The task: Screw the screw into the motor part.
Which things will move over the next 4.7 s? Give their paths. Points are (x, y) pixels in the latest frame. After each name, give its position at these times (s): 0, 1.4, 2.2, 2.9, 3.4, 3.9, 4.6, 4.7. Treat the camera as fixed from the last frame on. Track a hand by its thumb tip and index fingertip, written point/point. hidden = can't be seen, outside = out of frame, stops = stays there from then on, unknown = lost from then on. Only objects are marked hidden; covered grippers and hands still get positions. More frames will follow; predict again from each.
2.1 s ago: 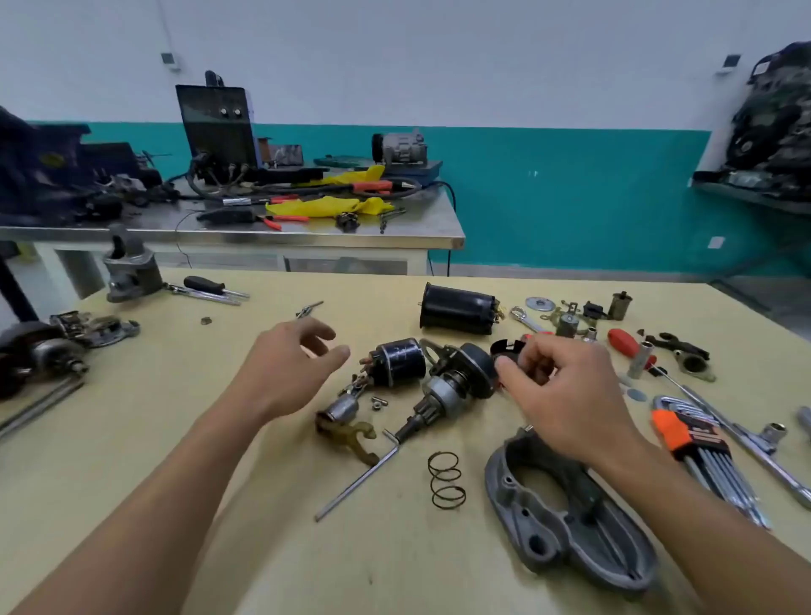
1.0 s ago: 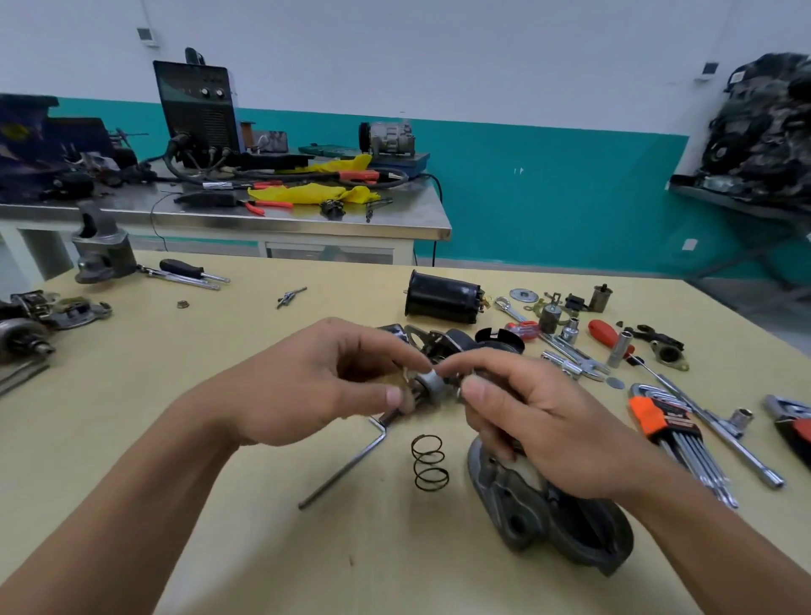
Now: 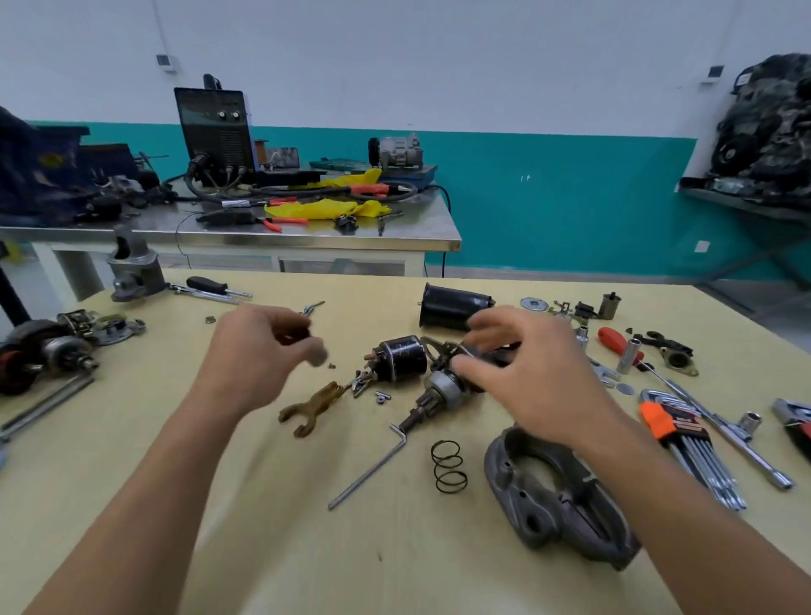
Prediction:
black cylindrical solenoid: (400, 359) (399, 329) (364, 349) (340, 324) (351, 329) (368, 330) (267, 323) (250, 322)
starter drive gear assembly with plate: (445, 384) (496, 344) (473, 359) (445, 372) (508, 322) (475, 351) (348, 318) (327, 311)
silver cylindrical plunger: (314, 351) (299, 366) stops
left hand: (328, 347)/(317, 327) (390, 338)/(389, 312) (416, 390)/(412, 350) (413, 354)/(398, 319) (417, 377)/(395, 296) (431, 360)/(408, 285) (292, 305)/(299, 301) (268, 300)/(280, 299)
right hand: (451, 358)/(461, 313) (523, 327)/(527, 292) (507, 340)/(519, 301) (471, 361)/(483, 320) (501, 343)/(466, 347) (478, 369)/(448, 380) (423, 348)/(421, 347) (407, 363)/(404, 359)

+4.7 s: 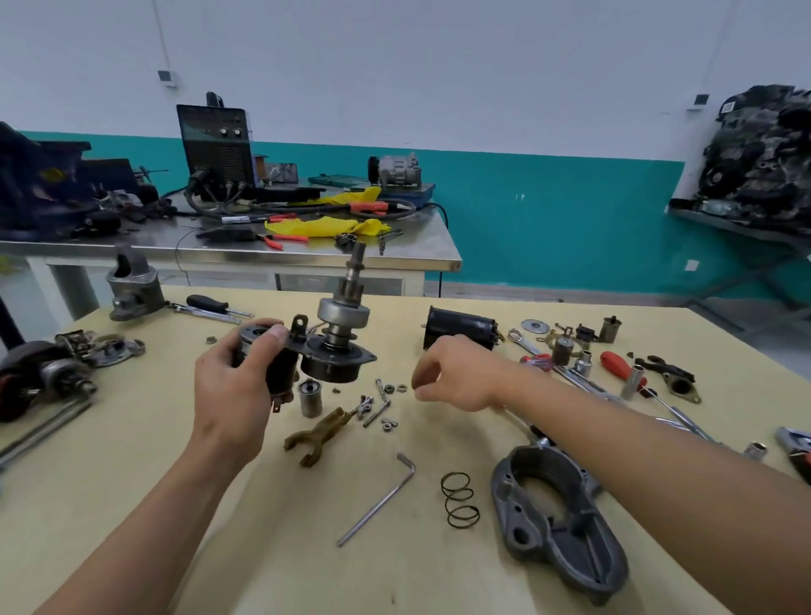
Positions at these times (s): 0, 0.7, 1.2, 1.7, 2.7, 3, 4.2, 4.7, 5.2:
black cylindrical solenoid: (269, 359) (267, 364) (255, 361) (344, 383) (355, 403) stops
starter drive gear assembly with plate: (337, 339) (324, 325) (314, 321) (413, 393) (414, 440) (405, 438) (419, 437) (416, 444) (412, 444)
small screw: hidden hidden hidden (408, 358) (389, 395) (389, 397) (409, 404) (403, 409) hidden
left hand: (279, 329)/(290, 327) (264, 329)/(276, 337) (252, 322)/(263, 328) (366, 368)/(372, 364) (370, 383)/(387, 397) (369, 384)/(385, 395) (384, 384)/(391, 383) (384, 392)/(394, 391) (379, 390)/(391, 388)
right hand: (413, 389)/(409, 384) (362, 392)/(359, 389) (369, 385)/(367, 379) (408, 354)/(407, 347) (397, 394)/(396, 389) (394, 397)/(392, 391) (416, 396)/(407, 411) (404, 403)/(397, 419) (399, 400)/(400, 418)

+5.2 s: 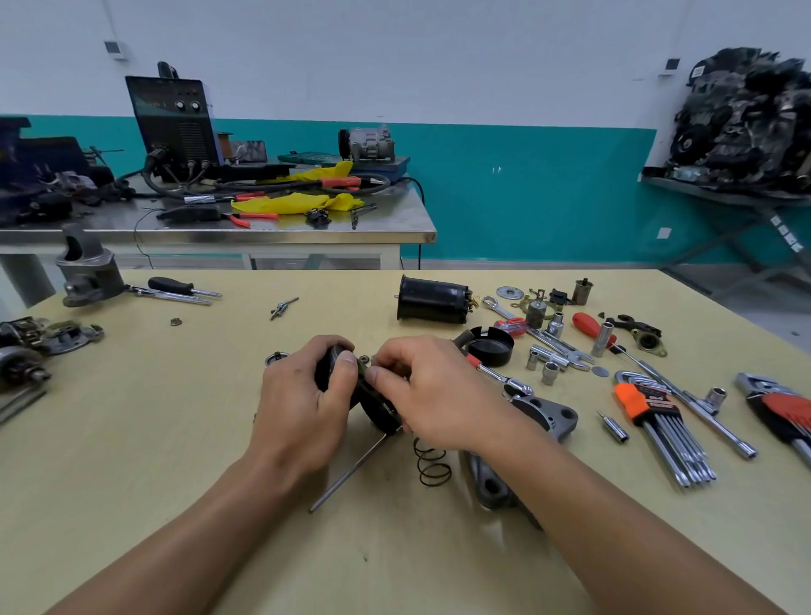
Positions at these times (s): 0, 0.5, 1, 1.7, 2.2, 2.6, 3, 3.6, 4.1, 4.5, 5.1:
black cylindrical solenoid: (328, 370) (330, 369) (331, 369) (333, 369) (329, 369) (260, 330) (218, 333) (263, 357) (345, 406) (351, 414) (350, 414)
starter drive gear assembly with plate: (383, 408) (387, 408) (386, 409) (387, 412) (379, 408) (322, 309) (279, 305) (341, 363) (421, 454) (423, 465) (424, 467)
small screw: (307, 364) (307, 364) (307, 364) (307, 364) (307, 364) (307, 364) (307, 364) (344, 373) (393, 385) (398, 399) (393, 403)
left hand: (346, 356)/(359, 354) (349, 355)/(359, 356) (351, 353)/(360, 355) (353, 353)/(361, 350) (347, 352)/(356, 352) (237, 299)/(271, 306) (187, 302)/(226, 302) (262, 317)/(295, 321) (369, 374)/(396, 389) (375, 386)/(403, 395) (377, 385)/(403, 399)
right hand: (367, 365)/(369, 383) (372, 355)/(384, 394) (367, 350)/(392, 397) (369, 370)/(367, 382) (359, 360)/(375, 389) (426, 241)/(430, 271) (308, 357)/(318, 350) (373, 323)/(359, 321) (397, 386)/(383, 377) (403, 406)/(392, 398) (396, 403)/(385, 402)

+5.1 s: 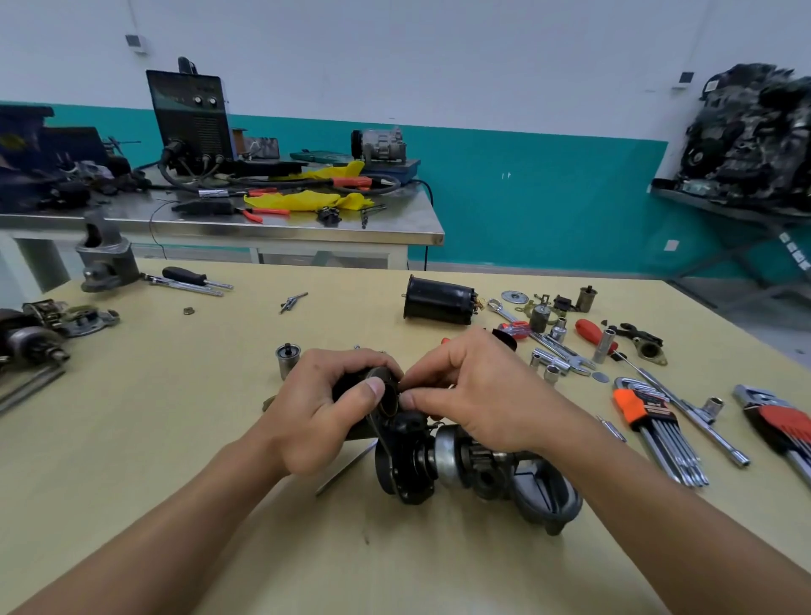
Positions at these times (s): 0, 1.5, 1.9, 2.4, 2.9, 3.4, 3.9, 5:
stubby screwdriver with red and clear handle: (513, 330) (513, 330) (513, 330) (512, 329) (511, 328) (471, 365) (473, 372) (469, 372)
right hand: (402, 395)/(392, 394) (402, 371)/(429, 407) (396, 378)/(429, 412) (461, 309)/(460, 323) (518, 331)/(514, 325) (452, 378)/(447, 351) (455, 388)/(447, 364) (441, 366)/(451, 361)

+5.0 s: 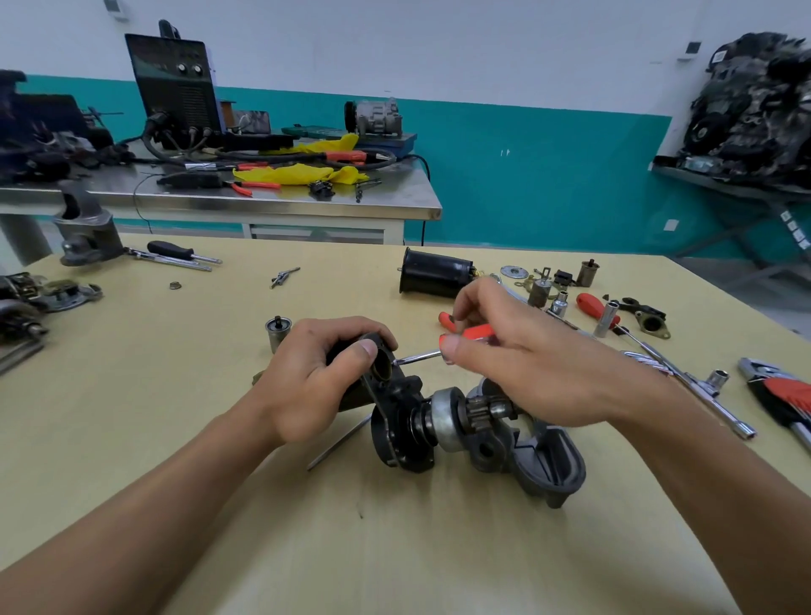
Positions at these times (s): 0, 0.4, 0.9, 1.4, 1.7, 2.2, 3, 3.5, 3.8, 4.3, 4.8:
right hand: (438, 334)/(449, 330) (427, 310)/(438, 328) (435, 313)/(435, 313) (441, 340)/(443, 316) (432, 311)/(440, 319) (436, 329)/(451, 311) (448, 281)/(491, 365) (447, 294)/(492, 355) (451, 297)/(504, 363) (452, 290)/(500, 361) (445, 331)/(475, 339)

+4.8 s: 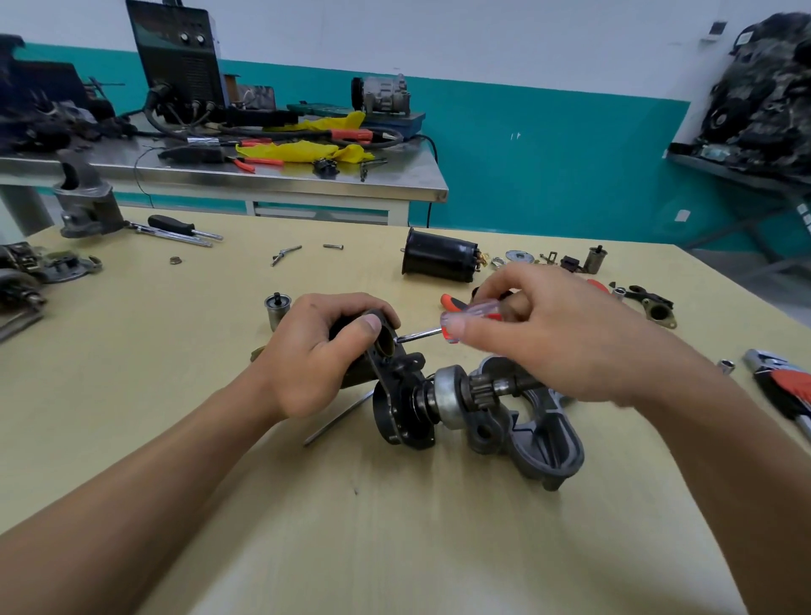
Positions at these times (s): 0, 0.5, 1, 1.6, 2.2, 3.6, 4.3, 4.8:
black cylindrical solenoid: (356, 347) (356, 349) (354, 346) (348, 348) (344, 358) (338, 335) stops
starter drive gear assembly with plate: (428, 399) (428, 399) (429, 396) (422, 371) (414, 362) (378, 323) stops
stubby screwdriver with red and clear handle: (471, 320) (461, 323) (552, 249) (476, 337) (470, 350) stops
ratchet wrench with red handle: (451, 303) (451, 303) (451, 303) (451, 303) (551, 226) (770, 234) (784, 241) outside
silver bit socket: hidden hidden (614, 391) (614, 391) (614, 391) (614, 391) (614, 391) (616, 294)
left hand: (376, 314)/(401, 331) (375, 318)/(399, 330) (371, 317)/(398, 328) (373, 311)/(375, 326) (360, 305)/(339, 348) (593, 308)/(570, 321) (602, 373)/(622, 363) (610, 309)/(612, 317)
right hand: (445, 310)/(475, 320) (448, 301)/(503, 346) (545, 221)/(549, 277) (463, 300)/(486, 328) (531, 256)/(535, 268) (684, 253)/(668, 273) (690, 252)/(673, 272) (686, 238)/(679, 245)

